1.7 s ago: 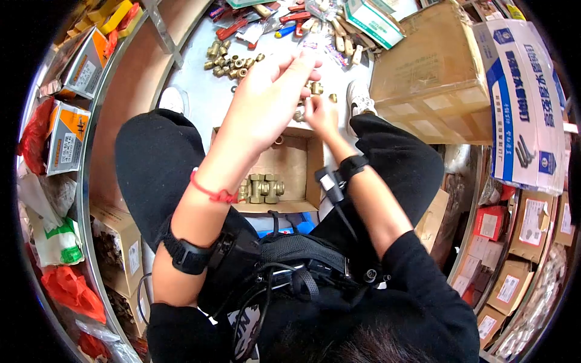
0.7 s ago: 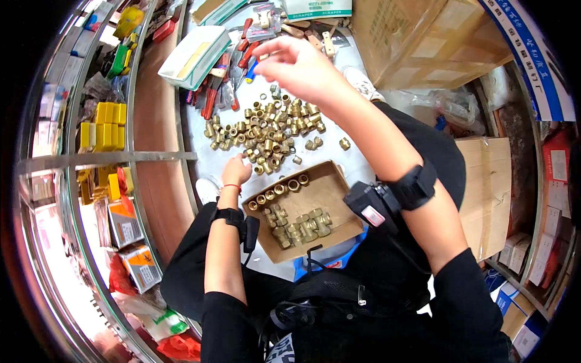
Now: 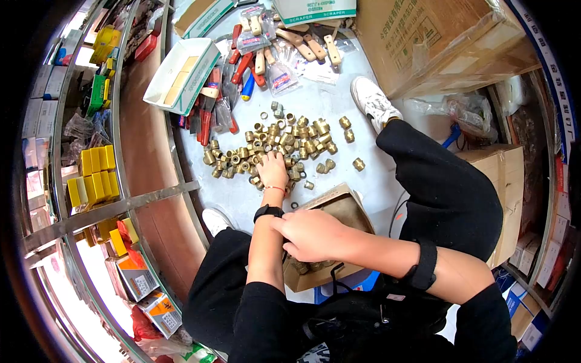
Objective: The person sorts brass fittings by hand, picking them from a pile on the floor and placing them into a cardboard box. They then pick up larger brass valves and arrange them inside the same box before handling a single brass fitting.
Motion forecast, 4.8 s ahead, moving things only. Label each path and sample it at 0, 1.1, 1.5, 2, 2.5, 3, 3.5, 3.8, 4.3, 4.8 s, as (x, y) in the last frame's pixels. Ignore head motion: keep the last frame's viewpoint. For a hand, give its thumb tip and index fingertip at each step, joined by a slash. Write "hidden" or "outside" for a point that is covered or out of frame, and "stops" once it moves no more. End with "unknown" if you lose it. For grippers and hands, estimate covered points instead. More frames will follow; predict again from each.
brass hex fitting: hidden hidden (273, 170) (256, 313) (260, 280) (334, 208) (321, 213) (314, 215) (300, 220) (300, 220)
left hand: (278, 166)/(278, 160) (276, 159)/(276, 159) (283, 177)/(276, 164) (253, 335)/(230, 338) (249, 307)/(229, 299) (243, 294)/(233, 283) (239, 267)/(230, 259) (245, 265)/(235, 256) (176, 285)/(164, 277) (208, 315)/(194, 289)
right hand: (289, 244)/(284, 230) (334, 227)/(328, 220) (322, 178)/(316, 165) (283, 325)/(244, 297) (280, 259)/(270, 249) (328, 213)/(336, 203) (317, 212)/(325, 204) (316, 213)/(324, 205) (292, 204)/(308, 210) (288, 130)/(280, 123)

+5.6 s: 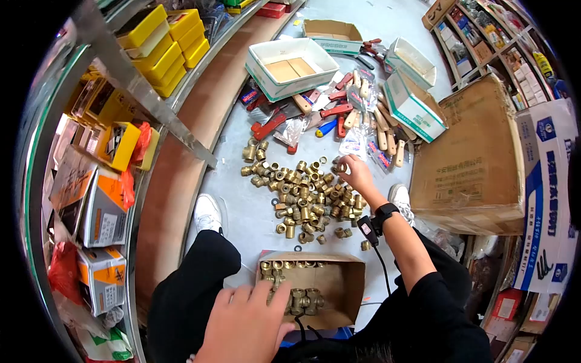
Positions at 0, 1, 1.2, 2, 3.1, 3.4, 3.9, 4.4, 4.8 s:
brass threaded coupling: (340, 168) (331, 269) hidden hidden hidden (324, 265) (317, 264) (310, 263) (310, 263)
left hand: (289, 329)/(288, 288) (299, 312)/(301, 295) (300, 310)/(300, 293) (294, 310)/(299, 294) (305, 310)/(309, 290) (306, 294)/(306, 277) (306, 333)/(297, 330) (272, 316)/(264, 300) (283, 315)/(274, 296)
right hand: (341, 173)/(342, 163) (327, 270)/(335, 263) (321, 268)/(330, 262) (318, 264)/(328, 260) (316, 265)/(330, 261) (314, 272)/(328, 267) (323, 214)/(324, 212) (323, 175)/(322, 170) (325, 174)/(329, 175)

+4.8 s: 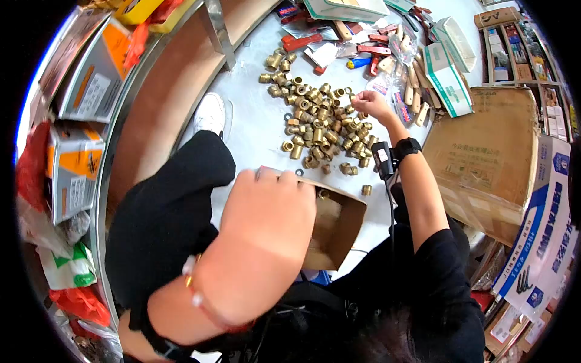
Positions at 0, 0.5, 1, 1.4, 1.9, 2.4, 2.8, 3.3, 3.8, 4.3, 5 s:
brass threaded coupling: (354, 99) (317, 214) (319, 205) (326, 199) (329, 192) hidden hidden hidden hidden hidden hidden
small brass coupling: hidden hidden hidden hidden hidden hidden hidden (360, 105) (360, 105) (354, 117) (344, 249)
left hand: (299, 233)/(294, 204) (321, 225)/(319, 203) (325, 211)/(319, 192) (330, 219)/(323, 191) (332, 218)/(329, 191) (340, 226)/(341, 192) (328, 264)/(334, 228) (307, 250)/(308, 200) (299, 244)/(301, 201) (293, 226)/(292, 188) (348, 222)/(342, 182)
right hand: (352, 101)/(355, 103) (316, 221)/(316, 216) (320, 203)/(324, 203) (333, 199)/(331, 200) (339, 194)/(330, 192) (325, 213)/(331, 219) (369, 140)/(372, 132) (349, 110)/(353, 103) (343, 117)/(348, 110) (347, 119)/(357, 113) (334, 208)/(327, 197)

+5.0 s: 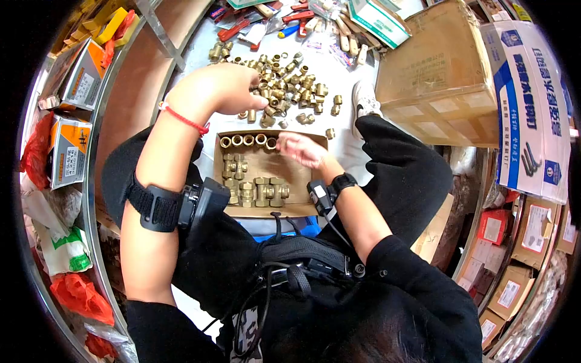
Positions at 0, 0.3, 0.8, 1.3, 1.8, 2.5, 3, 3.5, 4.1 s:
small brass coupling: (282, 145) (288, 157) (298, 150) (294, 144) stops
short brass fitting: (330, 133) (330, 133) (330, 133) (330, 133) (330, 133) (330, 133) (328, 129) (246, 148) hidden
left hand: (261, 104)/(252, 83) (262, 105)/(252, 82) (267, 100)/(260, 81) (262, 103)/(257, 84) (264, 105)/(257, 87) (296, 99)/(290, 81) (286, 100)/(275, 84) (263, 99)/(254, 84) (229, 107)/(219, 95)
right hand: (288, 142)/(280, 135) (291, 150)/(292, 143) (301, 149)/(299, 146) (295, 148)/(299, 147) (296, 148)/(297, 151) (332, 129)/(335, 129) (324, 122)/(328, 122) (243, 151)/(239, 148) (247, 170)/(246, 153)

